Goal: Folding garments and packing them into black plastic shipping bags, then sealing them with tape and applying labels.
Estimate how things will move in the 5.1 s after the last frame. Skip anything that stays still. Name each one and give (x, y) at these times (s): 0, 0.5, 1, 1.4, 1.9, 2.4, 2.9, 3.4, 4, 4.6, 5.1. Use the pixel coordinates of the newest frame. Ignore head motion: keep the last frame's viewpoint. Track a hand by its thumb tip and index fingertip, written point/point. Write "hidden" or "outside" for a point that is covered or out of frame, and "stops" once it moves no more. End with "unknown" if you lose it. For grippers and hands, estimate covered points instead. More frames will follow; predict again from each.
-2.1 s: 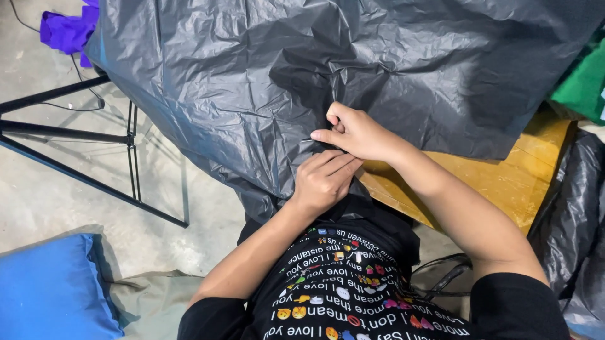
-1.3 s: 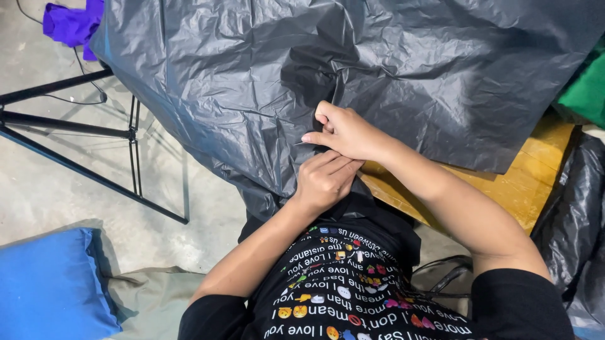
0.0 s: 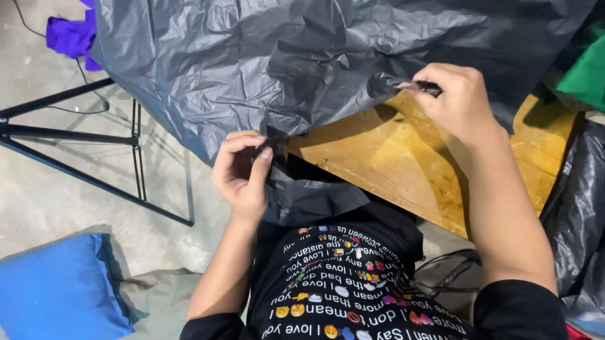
small black thread snips: (419, 87) (432, 58) (424, 81) (545, 65) (480, 100) (421, 131) (368, 159) (381, 157) (351, 134) (349, 131) (345, 135)
left hand: (268, 153)/(261, 144) (382, 180)/(386, 150) (398, 178)/(399, 162) (392, 183)/(396, 166) (387, 185)/(393, 165) (417, 162)/(424, 136) (360, 118)/(362, 82) (352, 76)/(360, 66) (366, 69)/(371, 60) (369, 72)/(372, 60) (375, 73)/(380, 61)
right hand: (411, 90)/(416, 84) (431, 51)/(435, 48) (410, 95)/(418, 74) (537, 55)/outside unknown

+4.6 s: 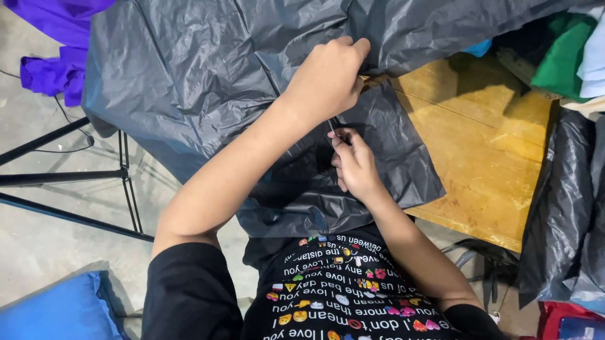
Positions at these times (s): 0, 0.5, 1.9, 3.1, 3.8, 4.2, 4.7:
small black thread snips: (337, 134) (334, 139) (327, 122) hidden (320, 125) (326, 121) (332, 126)
left hand: (349, 75)/(352, 62) (356, 74)/(360, 62) (377, 85)/(385, 76) (369, 66)/(379, 52) (300, 110)/(305, 93) (302, 110)/(309, 93) (304, 94)/(305, 92)
right hand: (337, 140)/(331, 133) (327, 136)/(323, 132) (336, 144)/(333, 156) (342, 139)/(332, 146) (329, 130)/(317, 133) (335, 124)/(319, 132) (342, 128)/(326, 135)

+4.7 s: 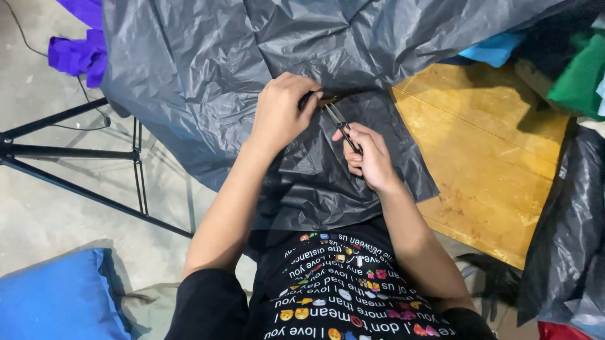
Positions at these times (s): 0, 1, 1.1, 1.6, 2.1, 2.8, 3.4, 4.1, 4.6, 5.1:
large black plastic sheet: (301, 71) (293, 71) (295, 72) (296, 75) (294, 83) (297, 77) (296, 80) stops
small black thread snips: (343, 127) (369, 118) (368, 120) (361, 130) (350, 146) (328, 136) (322, 121) (316, 123) (317, 123) (314, 118)
left hand: (318, 94)/(319, 91) (322, 109)/(321, 104) (321, 114)/(319, 107) (325, 120)/(326, 109) (324, 112)/(325, 110) (322, 101)/(322, 104) (304, 112)/(307, 107) (303, 127)/(299, 113) (306, 129)/(299, 105) (306, 131)/(298, 104)
right hand: (353, 130)/(336, 136) (376, 122)/(355, 125) (375, 123)/(355, 126) (369, 139)/(351, 140) (357, 152)/(343, 149) (323, 143)/(320, 144) (333, 133)/(318, 136) (322, 123)/(309, 130) stops

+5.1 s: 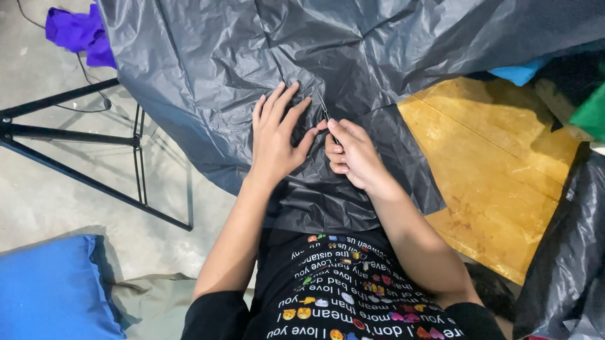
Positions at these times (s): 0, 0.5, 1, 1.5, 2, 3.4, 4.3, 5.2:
large black plastic sheet: (307, 76) (306, 76) (306, 75) (304, 75) (304, 74) (300, 72) (299, 72) (296, 68)
small black thread snips: (326, 114) (325, 109) (322, 102) (319, 95) (317, 91) (306, 78) (302, 60) (296, 43)
left hand: (317, 127)/(311, 99) (318, 131)/(310, 99) (317, 134)/(310, 100) (317, 133)/(310, 99) (315, 135)/(309, 99) (298, 114)/(287, 73) stops
right hand: (333, 120)/(322, 128) (330, 116)/(320, 125) (328, 109)/(316, 116) (326, 106)/(312, 111) (324, 99)/(310, 105) (315, 85)/(303, 91) (307, 65)/(296, 76) (303, 46)/(291, 56)

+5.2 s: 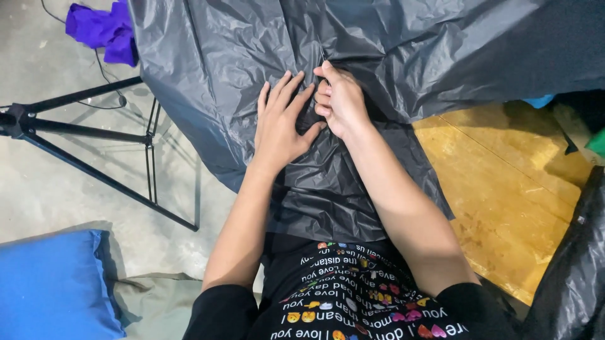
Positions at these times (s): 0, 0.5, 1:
small black thread snips: (324, 59) (334, 101) (389, 119)
left hand: (320, 129)/(314, 86) (325, 124)/(312, 86) (341, 116)/(337, 102)
right hand: (331, 62)/(318, 71) (340, 103)/(324, 111) (373, 140)/(390, 118)

